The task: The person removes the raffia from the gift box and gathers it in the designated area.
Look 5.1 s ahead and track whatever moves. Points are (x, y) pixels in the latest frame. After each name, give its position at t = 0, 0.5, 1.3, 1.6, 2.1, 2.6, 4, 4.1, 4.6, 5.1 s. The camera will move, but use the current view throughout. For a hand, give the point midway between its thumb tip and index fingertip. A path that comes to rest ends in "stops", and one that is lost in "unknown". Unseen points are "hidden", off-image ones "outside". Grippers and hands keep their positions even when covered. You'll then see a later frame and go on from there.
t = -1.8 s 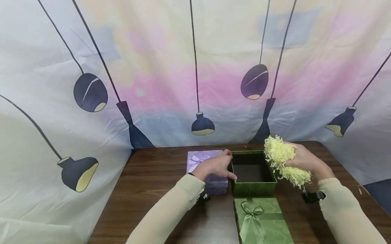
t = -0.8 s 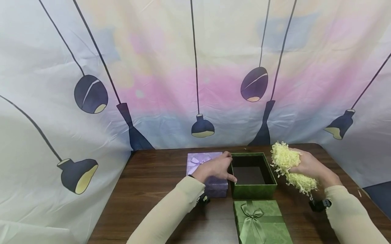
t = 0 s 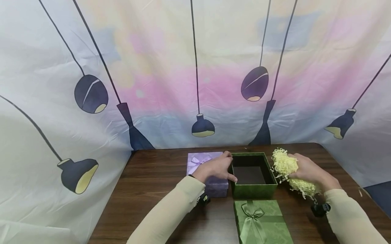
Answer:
bunch of yellow raffia: (292, 174) (293, 176) (293, 179) (292, 181) (292, 181) (292, 181) (291, 182) (291, 182) (292, 181) (295, 181)
right hand: (284, 167) (284, 169) (284, 173) (283, 175) (282, 176) (281, 177) (280, 178) (280, 178) (278, 178) (276, 175)

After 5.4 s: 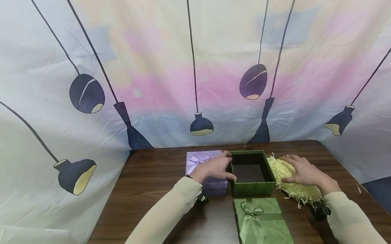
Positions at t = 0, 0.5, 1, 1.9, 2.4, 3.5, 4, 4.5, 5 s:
left hand: (230, 170) (230, 170) (228, 170) (212, 168) (202, 167) (190, 170) (188, 171) stops
right hand: (275, 170) (277, 163) (270, 157) (248, 158) (232, 163) (222, 167) (219, 168) (218, 169) (215, 170)

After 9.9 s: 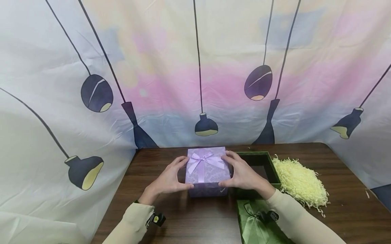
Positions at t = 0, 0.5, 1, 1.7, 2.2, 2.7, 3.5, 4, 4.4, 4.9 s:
purple gift box lid with bow: (208, 165) (209, 168) (208, 170) (208, 174) (208, 177) (208, 182) (209, 190) (210, 199) (210, 204) (209, 211)
left hand: (186, 172) (187, 175) (186, 177) (186, 182) (186, 186) (186, 191) (185, 200) (185, 209) (187, 214) (184, 221)
right hand: (215, 171) (216, 174) (217, 176) (218, 180) (218, 183) (220, 186) (222, 194) (223, 203) (225, 209) (224, 216)

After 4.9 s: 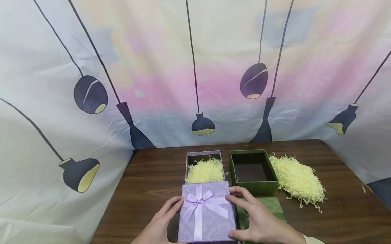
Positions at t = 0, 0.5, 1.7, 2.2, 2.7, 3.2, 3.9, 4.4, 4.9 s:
purple gift box lid with bow: (206, 211) (206, 217) (205, 222) stops
left hand: (182, 221) (180, 228) (181, 231) (181, 233) (182, 232) (182, 230) (184, 230) (185, 231) (187, 228)
right hand: (221, 215) (221, 220) (219, 224) (218, 226) (217, 224) (218, 223) (218, 222) (216, 223) (217, 218)

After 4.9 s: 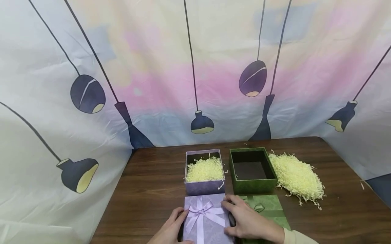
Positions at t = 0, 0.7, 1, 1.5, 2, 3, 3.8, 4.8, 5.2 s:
left hand: (187, 227) (188, 227) (188, 228) (188, 227) (188, 227) (186, 228) (186, 220) (186, 197) (190, 187)
right hand: (218, 217) (219, 181) (217, 170) (216, 164) (215, 163) (215, 166) stops

